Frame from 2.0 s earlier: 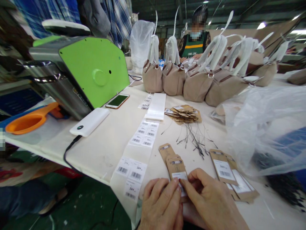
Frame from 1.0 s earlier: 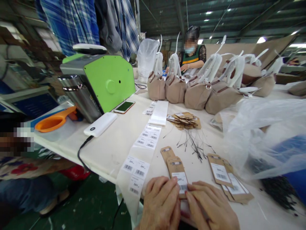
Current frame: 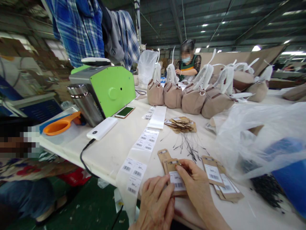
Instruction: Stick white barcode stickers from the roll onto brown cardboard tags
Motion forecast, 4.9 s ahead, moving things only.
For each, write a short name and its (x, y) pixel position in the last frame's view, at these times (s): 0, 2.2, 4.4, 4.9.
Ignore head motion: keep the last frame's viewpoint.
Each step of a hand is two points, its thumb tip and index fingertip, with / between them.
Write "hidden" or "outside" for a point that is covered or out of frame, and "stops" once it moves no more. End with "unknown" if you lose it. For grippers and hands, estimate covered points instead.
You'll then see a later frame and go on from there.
brown cardboard tag: (176, 177) (212, 175) stops
white barcode sticker: (133, 187) (133, 187) (144, 208) (153, 210)
left hand: (167, 197)/(173, 185) (126, 209)/(132, 195) (137, 205)/(136, 220) (144, 210)/(146, 223)

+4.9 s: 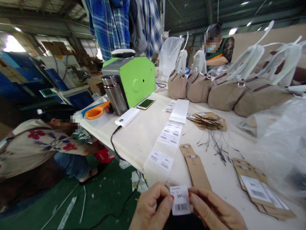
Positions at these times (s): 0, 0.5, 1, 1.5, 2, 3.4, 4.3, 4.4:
white barcode sticker: (180, 200) (204, 190) (205, 170) (204, 146) (191, 149) (201, 177) stops
left hand: (171, 198)/(171, 209) (169, 188)/(171, 192) (198, 190)/(195, 177) (195, 190)/(191, 172) (195, 188)/(193, 173) (194, 187)/(192, 174) stops

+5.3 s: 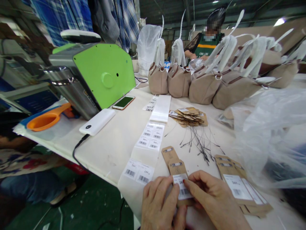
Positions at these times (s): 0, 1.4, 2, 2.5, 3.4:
brown cardboard tag: (181, 183) (181, 183) (181, 183) (181, 183) (187, 187)
right hand: (183, 179)/(185, 190) (191, 197)/(183, 179) (199, 211)/(187, 192) (192, 192)/(185, 186) (186, 166)/(187, 166)

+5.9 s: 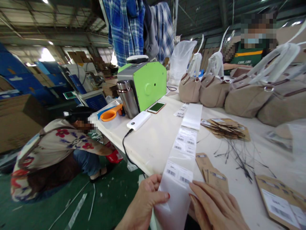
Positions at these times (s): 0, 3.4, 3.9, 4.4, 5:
brown cardboard tag: (219, 184) (219, 184) (226, 197) (224, 194) (223, 193)
white barcode sticker: (172, 170) hidden (232, 173) (223, 167) (230, 183)
left hand: (171, 198)/(171, 181) (200, 206)/(201, 195) (212, 210)/(212, 198) (214, 209)/(220, 206) (220, 212)/(222, 205)

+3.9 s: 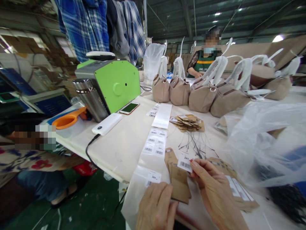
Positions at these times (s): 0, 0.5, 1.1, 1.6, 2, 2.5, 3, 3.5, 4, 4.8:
brown cardboard tag: (180, 184) (180, 181) (180, 180) (177, 178) stops
white barcode sticker: (185, 161) (180, 158) (185, 170) (180, 180) stops
left hand: (170, 199)/(172, 188) (173, 197)/(177, 193) (176, 198)/(178, 192) (173, 192)/(178, 195) (173, 192)/(176, 196) (172, 194)/(176, 195) stops
right hand: (191, 162)/(192, 163) (185, 157)/(187, 160) (188, 167)/(191, 172) (182, 174)/(186, 185) (180, 174)/(184, 185) (181, 175)/(185, 187) (181, 174)/(184, 186) (182, 174)/(185, 187) (181, 175)/(184, 186) (181, 175)/(186, 182)

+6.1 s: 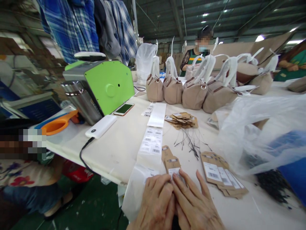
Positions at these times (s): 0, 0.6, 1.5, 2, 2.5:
brown cardboard tag: (174, 174) (174, 174) (173, 174) (215, 171) (218, 175)
white barcode sticker: (175, 174) (175, 174) (174, 176) (217, 173) (219, 176)
left hand: (169, 194)/(176, 188) (169, 192)/(174, 189) (169, 193)/(174, 187) (171, 193)/(176, 183) (130, 188)/(122, 182)
right hand: (182, 198)/(171, 183) (180, 163)/(176, 157) (175, 169)/(173, 162) (222, 168)/(222, 165) (169, 195)/(165, 183)

